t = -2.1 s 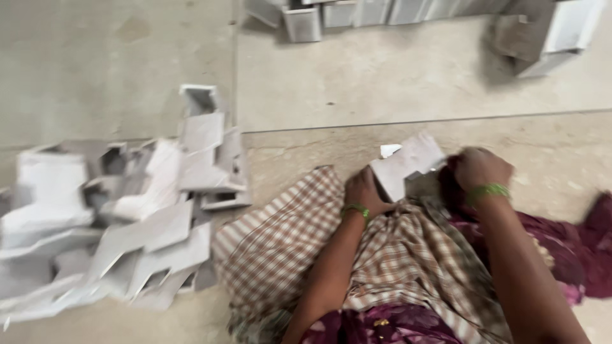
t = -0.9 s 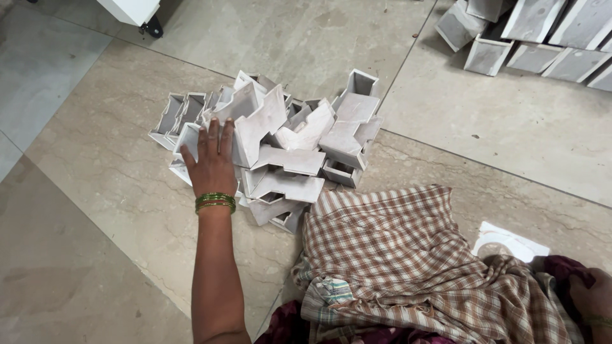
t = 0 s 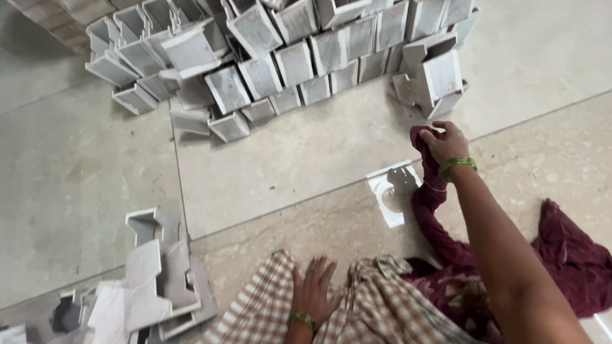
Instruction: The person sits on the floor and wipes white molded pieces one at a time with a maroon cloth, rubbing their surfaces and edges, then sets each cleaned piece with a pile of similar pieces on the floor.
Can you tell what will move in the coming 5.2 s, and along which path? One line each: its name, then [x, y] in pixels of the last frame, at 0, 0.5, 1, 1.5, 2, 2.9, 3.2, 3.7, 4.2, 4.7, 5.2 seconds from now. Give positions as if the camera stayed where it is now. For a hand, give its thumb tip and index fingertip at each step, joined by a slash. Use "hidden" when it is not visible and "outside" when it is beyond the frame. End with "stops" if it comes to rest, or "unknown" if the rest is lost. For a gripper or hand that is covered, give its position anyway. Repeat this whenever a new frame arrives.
white molded channel piece: [435, 73] [435, 80] [371, 179] [369, 192] [357, 192] [335, 227] [334, 226] [334, 224] [341, 224] [332, 225] [336, 225]
white molded channel piece: hidden [430, 67] [403, 178] [401, 185] stops
left hand: [342, 293]/[332, 262] [340, 297]/[330, 266] [340, 280]/[330, 251] [346, 247]/[320, 216] [368, 216]/[327, 191] [349, 254]/[300, 228] [351, 253]/[310, 228] [348, 253]/[309, 228] stops
right hand: [421, 132]/[435, 125] [424, 113]/[427, 120] [357, 211]/[359, 209] [379, 260]/[380, 242] [375, 257]/[366, 235] [376, 221]/[370, 210] [359, 235]/[357, 220] [357, 230]/[351, 222] [378, 208]/[370, 199] [358, 221]/[352, 210] [367, 212]/[361, 201]

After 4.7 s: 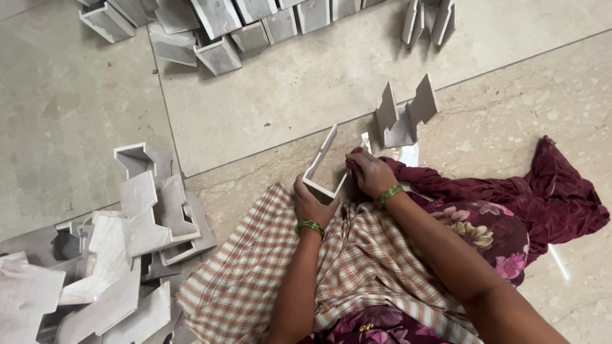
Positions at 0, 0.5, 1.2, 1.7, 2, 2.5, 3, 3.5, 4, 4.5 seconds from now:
white molded channel piece: [327, 168] [331, 168] [331, 168] [334, 169] [330, 168] [325, 168] [337, 164] [338, 164] [324, 159] [318, 154]
left hand: [339, 194]/[299, 172] [339, 197]/[301, 172] [341, 197]/[304, 172] [342, 196]/[305, 172] [343, 196]/[305, 172] [342, 195]/[302, 172] [335, 191]/[302, 174] [331, 189]/[303, 174] [317, 174]/[286, 167] [300, 201]/[284, 196]
right hand: [354, 164]/[348, 153] [362, 155]/[357, 143] [361, 164]/[353, 153] [368, 155]/[363, 141] [364, 167]/[353, 155] [353, 177]/[353, 164] [354, 167]/[355, 165] [355, 175]/[354, 168] [383, 151]/[388, 141] [382, 146]/[389, 135]

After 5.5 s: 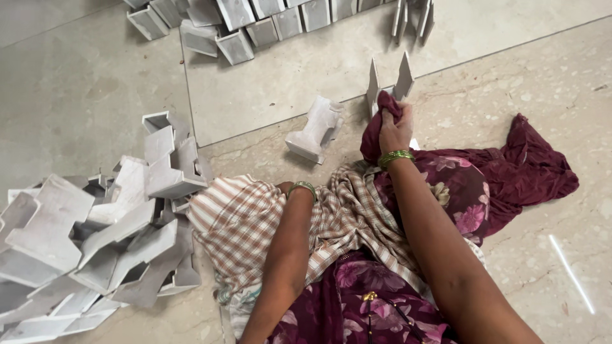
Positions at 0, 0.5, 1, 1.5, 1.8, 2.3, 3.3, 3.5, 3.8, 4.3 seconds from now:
white molded channel piece: [316, 129] [316, 129] [326, 135] [334, 129] [335, 133] [331, 132] [328, 135] [319, 136] [312, 137] [311, 139]
maroon cloth: [490, 167] [495, 169] [500, 169] [496, 167] [502, 168] [500, 170] [501, 171] [494, 173] [485, 178] [485, 179]
left hand: [304, 197]/[291, 198] [313, 191]/[306, 178] [326, 174]/[311, 154] [347, 173]/[340, 171] [352, 178]/[340, 178] [350, 175]/[338, 176] [338, 178]/[321, 167] [337, 182]/[311, 148] [327, 184]/[307, 150] [324, 184]/[309, 149]
right hand: [384, 102]/[390, 98] [378, 119]/[382, 115] [378, 133]/[384, 119] [348, 169]/[348, 162] [366, 152]/[372, 147] [362, 163]/[368, 149] [368, 146]/[373, 141] [346, 165]/[350, 159] [333, 168]/[336, 161] [334, 172]/[335, 172]

